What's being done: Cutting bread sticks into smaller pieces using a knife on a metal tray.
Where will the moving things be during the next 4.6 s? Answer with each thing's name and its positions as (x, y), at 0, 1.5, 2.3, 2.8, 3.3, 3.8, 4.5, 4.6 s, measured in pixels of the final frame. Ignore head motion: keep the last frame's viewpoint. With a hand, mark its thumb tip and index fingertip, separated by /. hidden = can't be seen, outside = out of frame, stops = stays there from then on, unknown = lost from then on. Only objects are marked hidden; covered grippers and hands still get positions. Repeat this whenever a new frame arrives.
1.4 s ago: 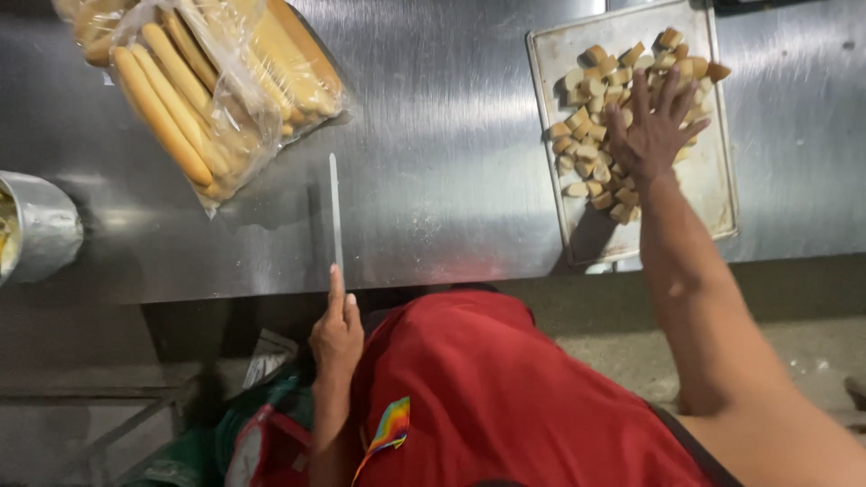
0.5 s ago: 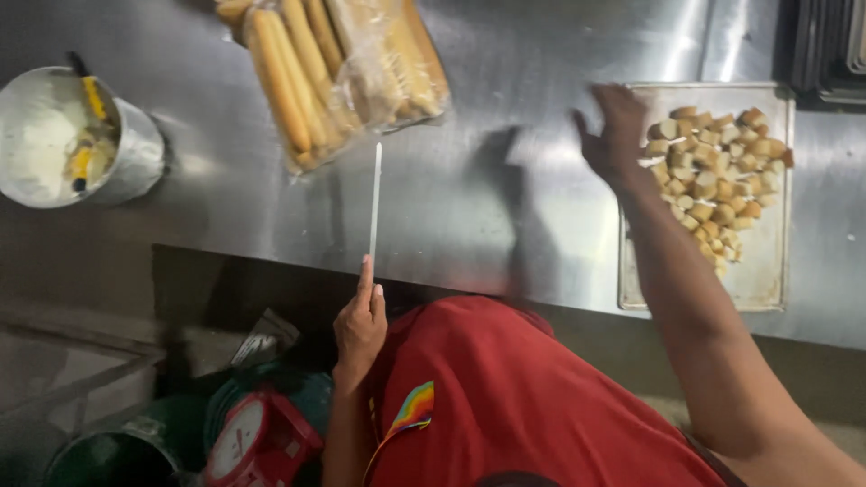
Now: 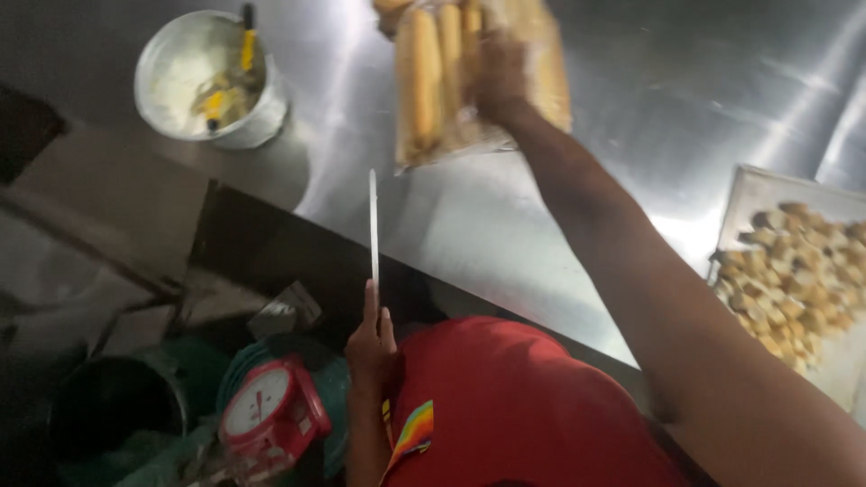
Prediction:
long knife: (374, 237) (370, 216) (513, 234) (534, 260) (554, 266) (568, 259) (562, 272) (564, 259)
pair of bread sticks: hidden (464, 3) (591, 236) (617, 254) (625, 261) stops
left hand: (387, 312)/(368, 280) (377, 290)/(360, 259) (483, 300)/(488, 265) (514, 315)/(521, 279) (532, 329)/(540, 289) (536, 334)/(544, 297) (531, 339)/(541, 303) (533, 332)/(542, 295)
right hand: (463, 89)/(474, 40) (439, 19)/(442, 13) (575, 248)/(601, 214) (584, 270)/(603, 228) (583, 266)/(596, 230) stops

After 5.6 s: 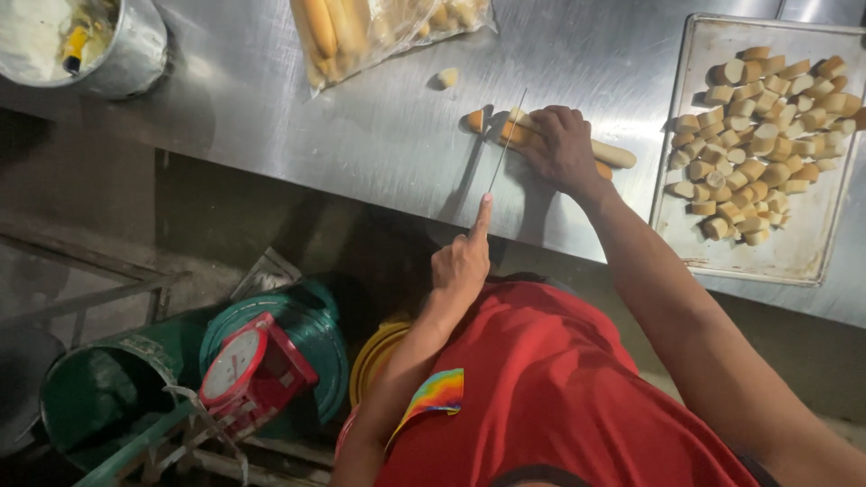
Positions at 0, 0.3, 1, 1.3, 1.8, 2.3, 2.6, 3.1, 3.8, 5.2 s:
long knife: (503, 153) (506, 159) (496, 167) (514, 152) (524, 130) (497, 170) (522, 154) (511, 161) (522, 162) (528, 155)
left hand: (478, 241)/(483, 198) (479, 247)/(484, 203) (473, 254)/(474, 214) (483, 240)/(491, 195) (491, 219)/(501, 169) (468, 256)/(475, 214) (488, 238)/(499, 195) (473, 249)/(485, 204) (485, 247)/(498, 204) (492, 230)/(506, 186)
right hand: (525, 151)/(533, 115) (528, 152)/(533, 118) (529, 158)/(533, 118) (534, 149)/(543, 115) (538, 155)/(542, 120) (543, 156)/(544, 119) (545, 158)/(554, 124) (545, 154)/(557, 119) (545, 155)/(557, 125) (542, 160)/(557, 132)

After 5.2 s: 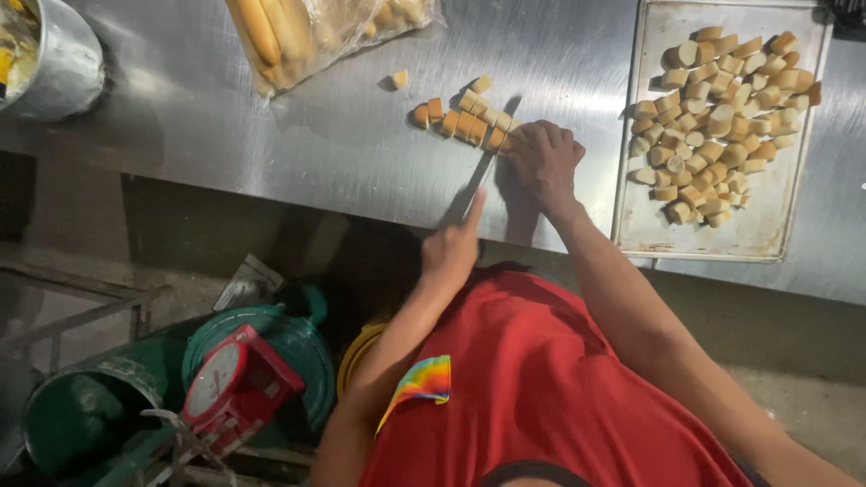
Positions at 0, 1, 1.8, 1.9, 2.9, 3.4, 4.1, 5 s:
long knife: (495, 154) (500, 168) (513, 144) (511, 151) (510, 177) (524, 180) (541, 178) (345, 132)
pair of bread sticks: (536, 145) (544, 146) (542, 151) (542, 149) (548, 152) (551, 153) (575, 164) hidden
left hand: (466, 232)/(476, 187) (467, 243)/(480, 201) (479, 219)/(494, 175) (473, 226)/(489, 185) (478, 245)/(491, 205) (488, 255)/(500, 214) (500, 248)/(516, 210) (345, 219)/(335, 182)
right hand: (510, 159)/(522, 130) (527, 167)/(535, 135) (523, 167)/(532, 140) (523, 165)/(533, 139) (533, 167)/(546, 144) (566, 165)/(569, 147) (569, 161)/(577, 158) (487, 141)/(495, 108)

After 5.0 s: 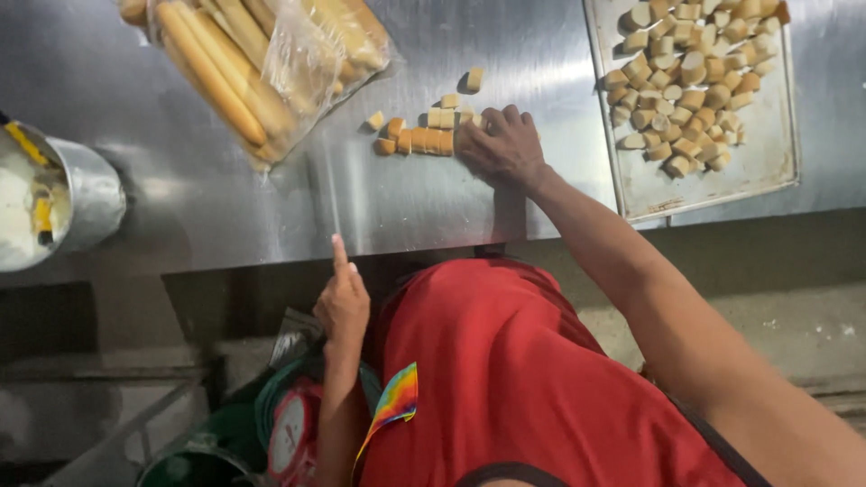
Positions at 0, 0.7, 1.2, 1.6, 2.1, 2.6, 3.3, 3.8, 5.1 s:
long knife: (332, 189) (330, 169) (340, 171) stops
pile of bread pieces: (686, 74) (687, 65) (688, 82) (688, 82) (688, 82) (688, 82) (695, 86) (689, 91) (694, 98)
handful of bread slices: (432, 131) (432, 131) (430, 145) (426, 145) (597, 106) (742, 145) (742, 131) hidden hidden
left hand: (354, 268)/(335, 237) (343, 245)/(328, 212) (344, 243)/(335, 213) stops
right hand: (467, 155)/(465, 124) (618, 64)/(643, 11) (445, 166)/(444, 124) (410, 175)/(401, 140) (587, 99)/(589, 83) (737, 130)/(772, 106) (746, 143)/(771, 139) (714, 110)/(745, 89) (585, 178)/(588, 137)

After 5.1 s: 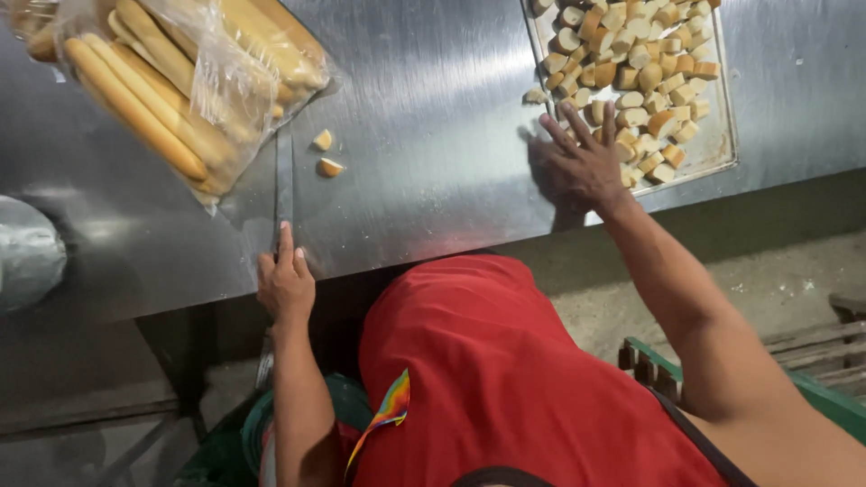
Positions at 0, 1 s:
long knife: (284, 184) (303, 186)
two bread end pieces: (326, 154) (347, 156)
left hand: (302, 254)/(287, 225) (320, 251)/(305, 223)
right hand: (542, 166)/(538, 125) (369, 191)/(346, 135)

